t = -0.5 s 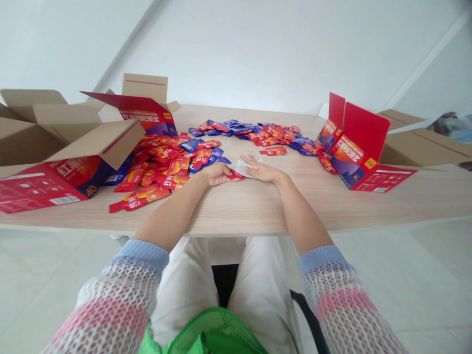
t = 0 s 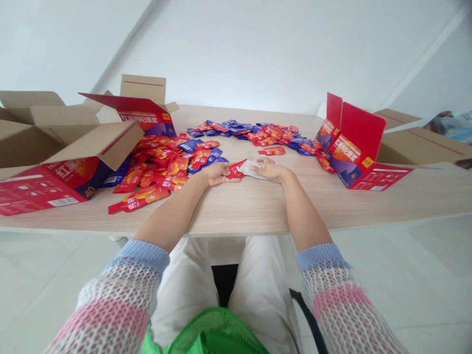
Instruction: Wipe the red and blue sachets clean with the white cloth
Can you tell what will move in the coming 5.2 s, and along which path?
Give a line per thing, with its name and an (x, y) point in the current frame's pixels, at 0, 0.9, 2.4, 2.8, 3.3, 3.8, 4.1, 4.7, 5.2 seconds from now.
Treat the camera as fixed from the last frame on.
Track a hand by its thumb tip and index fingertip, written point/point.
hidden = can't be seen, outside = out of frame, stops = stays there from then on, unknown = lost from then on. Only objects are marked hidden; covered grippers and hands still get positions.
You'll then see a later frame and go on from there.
white cloth: (251, 170) (240, 158) (242, 164) (263, 166) (292, 177) (236, 164) (242, 163) (290, 171) (239, 164)
right hand: (251, 168)/(255, 170) (241, 157)/(241, 153) (232, 167)/(228, 161) (243, 166)/(240, 160) (267, 164)/(275, 162) (233, 166)/(236, 165) (241, 165)/(246, 161) (262, 159)/(265, 158) (241, 168)/(241, 163)

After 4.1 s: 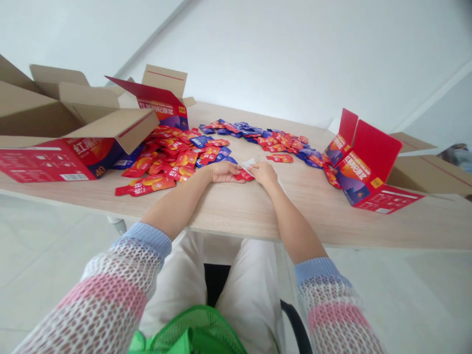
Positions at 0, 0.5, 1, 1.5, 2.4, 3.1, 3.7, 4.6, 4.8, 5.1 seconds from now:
white cloth: (249, 165) (295, 180) (246, 166) (256, 173) (282, 164) (263, 165) (285, 177) (254, 180) (260, 180) (274, 176)
right hand: (248, 167)/(253, 164) (269, 164)/(272, 163) (248, 170)/(248, 165) (256, 181)/(252, 175) (273, 164)/(277, 163) (253, 171)/(256, 172) (274, 166)/(277, 168) (249, 185)/(244, 181) (256, 183)/(252, 179) (269, 177)/(270, 175)

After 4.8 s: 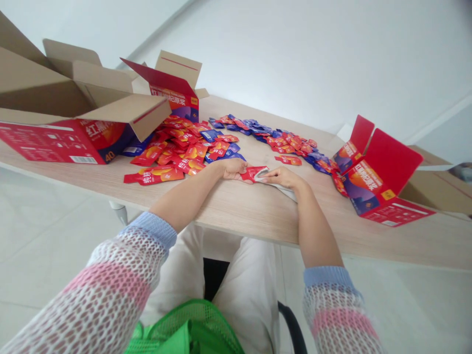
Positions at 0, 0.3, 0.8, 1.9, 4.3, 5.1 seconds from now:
white cloth: (268, 180) (282, 178) (273, 164) (291, 179) (264, 167) (294, 184)
red sachet: (251, 174) (255, 174) (255, 173) (255, 174) (250, 174) (255, 164)
left hand: (248, 175)/(259, 170) (246, 174)/(257, 169) (244, 174)/(256, 168) (245, 174)/(255, 168) (248, 168)/(254, 165) (252, 165)/(252, 161)
right hand: (264, 182)/(260, 178) (277, 178)/(277, 176) (267, 161)/(267, 159) (285, 160)/(284, 165) (256, 167)/(257, 164) (270, 170)/(274, 167)

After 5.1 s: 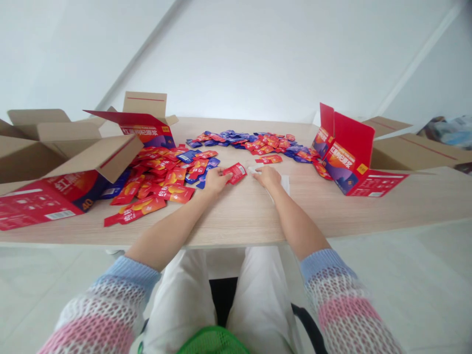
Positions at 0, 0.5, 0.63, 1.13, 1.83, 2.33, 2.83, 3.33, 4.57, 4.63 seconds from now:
white cloth: (279, 182) (283, 185) (283, 185) (283, 184) (299, 174) (293, 171) (290, 179) (281, 173) (272, 176) (278, 178)
red sachet: (269, 159) (269, 159) (269, 159) (269, 159) (269, 159) (264, 160) (245, 175) (242, 171) (246, 176) (247, 176)
right hand: (253, 174)/(256, 170) (254, 175)/(257, 171) (254, 175)/(257, 171) (258, 170)/(261, 165) (272, 160)/(278, 150) (271, 162)/(274, 160) (259, 181)/(253, 178) (281, 175)/(292, 173) (252, 172)/(256, 170) (255, 170)/(260, 170)

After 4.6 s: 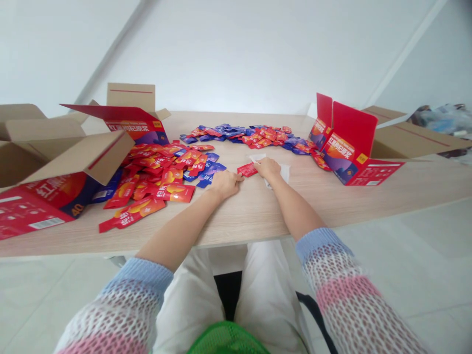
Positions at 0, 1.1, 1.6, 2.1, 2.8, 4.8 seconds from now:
white cloth: (279, 171) (252, 170) (276, 174) (261, 174) (256, 174) (295, 177)
left hand: (240, 182)/(244, 179) (243, 178)/(243, 182) (242, 179)/(240, 183) (234, 175)/(234, 184) (234, 175)/(229, 188) (239, 182)/(229, 193)
right hand: (255, 164)/(260, 164) (244, 175)/(241, 171) (263, 168)/(264, 166) (247, 162)/(249, 161) (254, 178)/(246, 174) (263, 166)/(264, 164)

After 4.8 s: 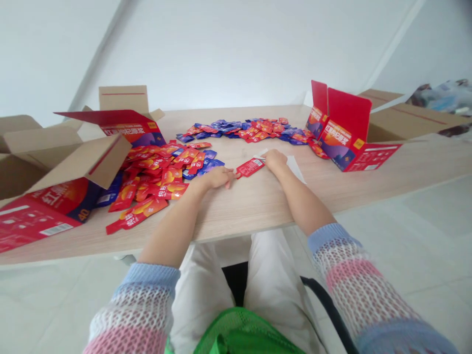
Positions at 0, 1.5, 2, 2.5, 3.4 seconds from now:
white cloth: (293, 167) hidden (289, 165) (263, 162) (266, 166)
left hand: (237, 177)/(228, 188) (238, 176)/(229, 189) (239, 172)/(238, 180) (234, 172)/(230, 184) (237, 175)/(234, 182)

